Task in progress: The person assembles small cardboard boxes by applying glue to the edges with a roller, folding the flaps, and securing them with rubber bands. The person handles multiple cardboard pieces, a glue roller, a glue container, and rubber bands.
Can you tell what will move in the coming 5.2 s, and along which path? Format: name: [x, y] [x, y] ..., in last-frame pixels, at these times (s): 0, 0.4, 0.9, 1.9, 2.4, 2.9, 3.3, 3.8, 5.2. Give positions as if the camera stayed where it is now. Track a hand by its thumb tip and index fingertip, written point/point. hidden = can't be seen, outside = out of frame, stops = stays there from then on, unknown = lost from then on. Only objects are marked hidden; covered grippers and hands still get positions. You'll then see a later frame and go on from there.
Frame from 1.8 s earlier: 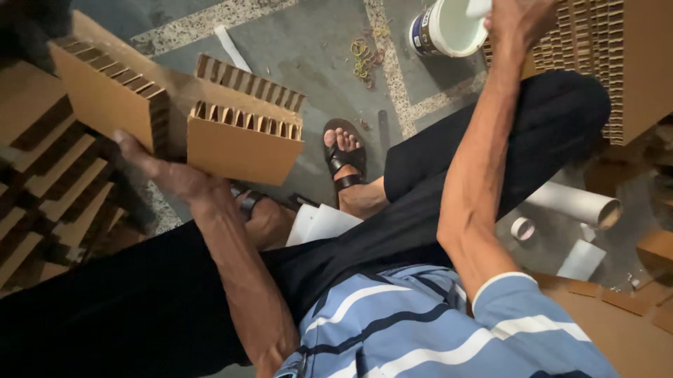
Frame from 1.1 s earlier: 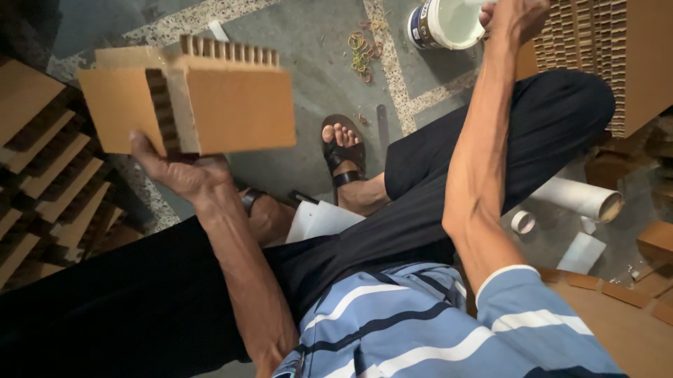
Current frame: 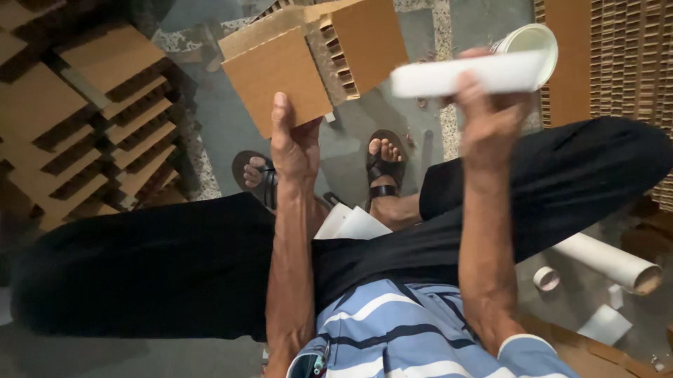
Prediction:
honeycomb cardboard corner box: [313, 61] [307, 75] [316, 79] [312, 79] [309, 73] [330, 54] [340, 58] [355, 50] [330, 66]
white foam glue applicator: [468, 76] [373, 26] [401, 36] [385, 141] [383, 130] [544, 82] [642, 53] [553, 63] [361, 69]
left hand: [277, 102]/[292, 81] [289, 108]/[295, 88] [302, 115]/[302, 92] [282, 114]/[295, 92] [280, 104]/[294, 83] [305, 75]/[308, 70] [324, 97]/[300, 96] [333, 99]/[325, 98] [315, 94]/[267, 67]
right hand: [469, 82]/[471, 67] [350, 23]/[367, 16] [376, 46]/[395, 22] [377, 146]/[384, 129] [369, 135]/[380, 120] [591, 107]/[616, 84] [608, 59]/[629, 54] [542, 57]/[557, 64] [353, 73]/[362, 62]

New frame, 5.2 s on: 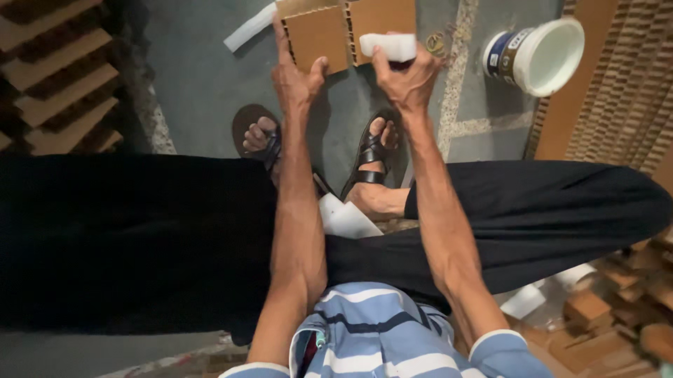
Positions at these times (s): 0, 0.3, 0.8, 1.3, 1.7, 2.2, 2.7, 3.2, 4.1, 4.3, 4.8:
honeycomb cardboard corner box: [347, 31] [343, 34] [341, 31] [357, 39] [355, 41] [360, 38] [358, 39] [361, 42] stops
white foam glue applicator: [388, 46] [353, 35] [349, 33] [391, 3] outside outside outside [373, 3] [410, 9] [443, 4] [449, 7]
left hand: [322, 60]/[271, 15] [322, 62]/[287, 35] [324, 58]/[293, 48] [333, 78]/[304, 63] [336, 80]/[312, 67] [338, 79]/[314, 66] [334, 78]/[309, 63] stops
right hand: [378, 49]/[390, 37] [362, 36]/[373, 26] [368, 31]/[371, 34] [404, 11]/[422, 10] outside unknown

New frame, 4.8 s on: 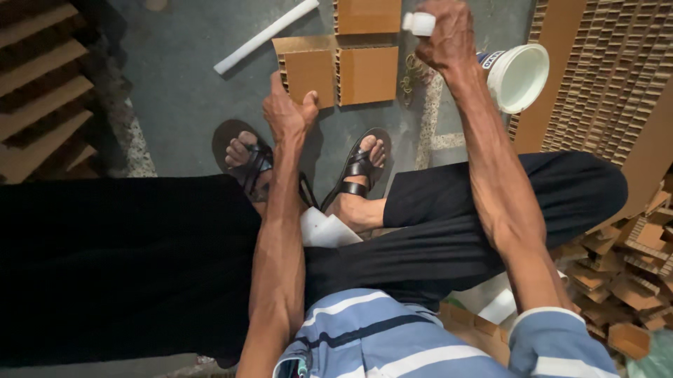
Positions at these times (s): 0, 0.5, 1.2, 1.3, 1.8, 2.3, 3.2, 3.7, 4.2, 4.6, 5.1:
honeycomb cardboard corner box: [339, 55] [339, 54] [340, 52] [340, 51] [345, 54] [350, 55] [345, 59] [340, 61] [327, 70] [321, 77] [331, 90]
white foam glue applicator: [420, 23] [418, 23] [377, 30] [385, 29] [495, 41] [440, 96] [459, 92] stops
left hand: [312, 91]/[286, 72] [313, 90]/[285, 71] [313, 90]/[287, 71] [313, 89]/[286, 70] [315, 90]/[290, 72] [318, 91]/[294, 72] [313, 94]/[286, 72] [309, 94]/[284, 71] [296, 47]/[272, 12] [298, 43]/[284, 25] [314, 93]/[325, 55]
right hand: [417, 30]/[412, 19] [408, 31]/[410, 14] [387, 35]/[386, 17] [388, 38]/[388, 21] [475, 43]/[498, 23] [428, 100]/[440, 99] unknown

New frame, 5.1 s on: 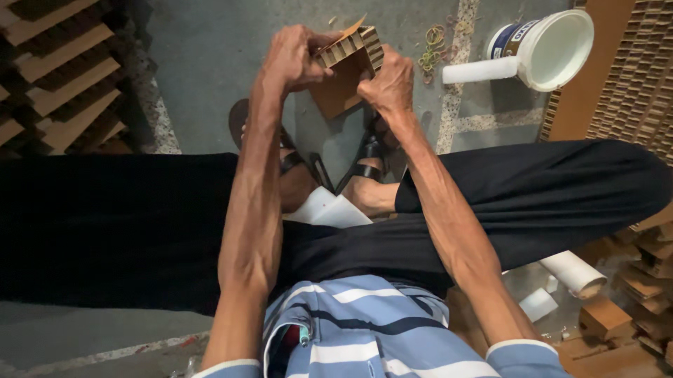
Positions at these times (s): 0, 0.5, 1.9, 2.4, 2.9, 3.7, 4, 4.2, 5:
honeycomb cardboard corner box: [343, 67] [345, 70] [361, 67] [359, 66] [359, 67] [359, 69] [357, 69] [357, 69] [350, 70]
thin rubber band: hidden hidden hidden hidden hidden hidden [443, 40] [443, 41] [375, 56]
left hand: [325, 71]/[337, 29] [326, 70]/[343, 34] [374, 48]/[366, 16] [376, 49]/[367, 18] [377, 51]/[366, 22] [376, 53]/[364, 20] [374, 52]/[363, 21] [374, 51]/[363, 20] [367, 47]/[359, 17]
right hand: [365, 69]/[373, 60] [358, 68]/[368, 58] [392, 60]/[396, 37] [460, 32]/[464, 24] [462, 34]/[466, 23] [438, 51]/[441, 42] [444, 47]/[447, 38] [450, 37]/[445, 36] [386, 56]/[386, 52]

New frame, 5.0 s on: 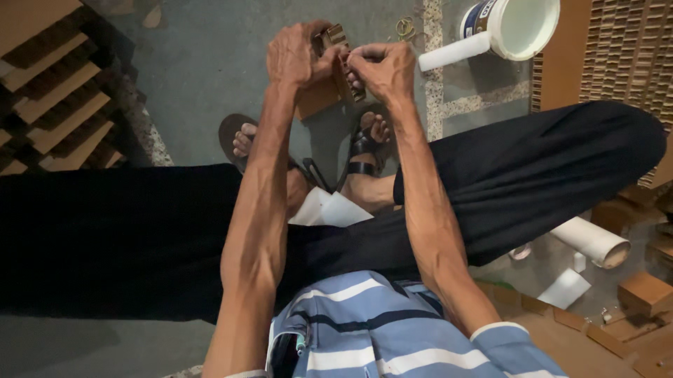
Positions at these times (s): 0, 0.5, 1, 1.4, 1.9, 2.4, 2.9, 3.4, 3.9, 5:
honeycomb cardboard corner box: [326, 73] [326, 74] [328, 73] [327, 72] [328, 75] [329, 74] [328, 70] [325, 68] [306, 71] [310, 63]
thin rubber band: [346, 57] [345, 57] [346, 59] [349, 58] [345, 45] [353, 76] [336, 43] hidden hidden hidden
left hand: [338, 49]/[326, 22] [343, 35]/[331, 22] [349, 43]/[327, 25] [339, 53]/[327, 24] [336, 55]/[329, 24] [337, 47]/[320, 7] [330, 44]/[324, 27] [330, 55]/[314, 25] [237, 62]/[226, 48] [313, 54]/[264, 13]
right hand: [357, 54]/[356, 51] [354, 53]/[355, 49] [354, 54]/[353, 52] [354, 61]/[354, 55] [362, 39]/[345, 29] [347, 103]/[380, 56] [344, 57]/[339, 6] [334, 52]/[335, 21] [316, 72]/[331, 24] [319, 60]/[331, 22]

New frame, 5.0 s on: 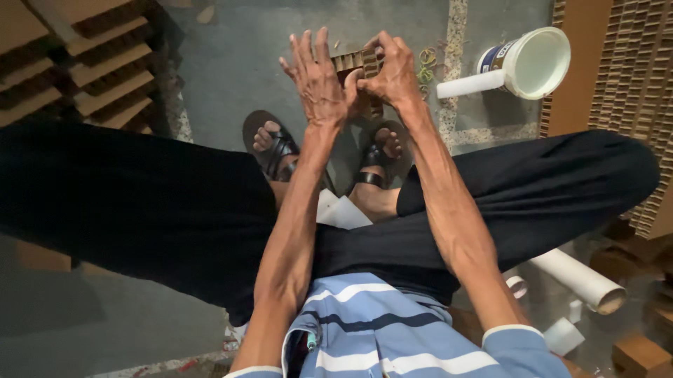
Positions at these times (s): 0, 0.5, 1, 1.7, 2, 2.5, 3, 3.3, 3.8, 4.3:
honeycomb cardboard corner box: [349, 80] [343, 85] [338, 75] [335, 73] [336, 73] [335, 74] [336, 64] [339, 72] [274, 100] [290, 98]
thin rubber band: hidden hidden hidden [321, 67] [322, 66] [322, 68] [305, 67] [291, 66] [256, 63] [284, 67]
left hand: [354, 72]/[320, 29] [379, 124]/[352, 102] [347, 100]/[343, 87] [350, 104]/[347, 91] [352, 105]/[347, 91] [348, 107]/[347, 93] [354, 88]/[348, 75] [326, 78]/[313, 69] [250, 108]/[245, 114] [270, 115]/[256, 123]
right hand: [356, 78]/[373, 46] [347, 83]/[371, 45] [362, 84]/[377, 77] [385, 101]/[374, 80] [387, 102]/[374, 80] [387, 107]/[376, 82] [393, 96]/[386, 64] [427, 49]/[436, 23] outside [371, 7]/outside

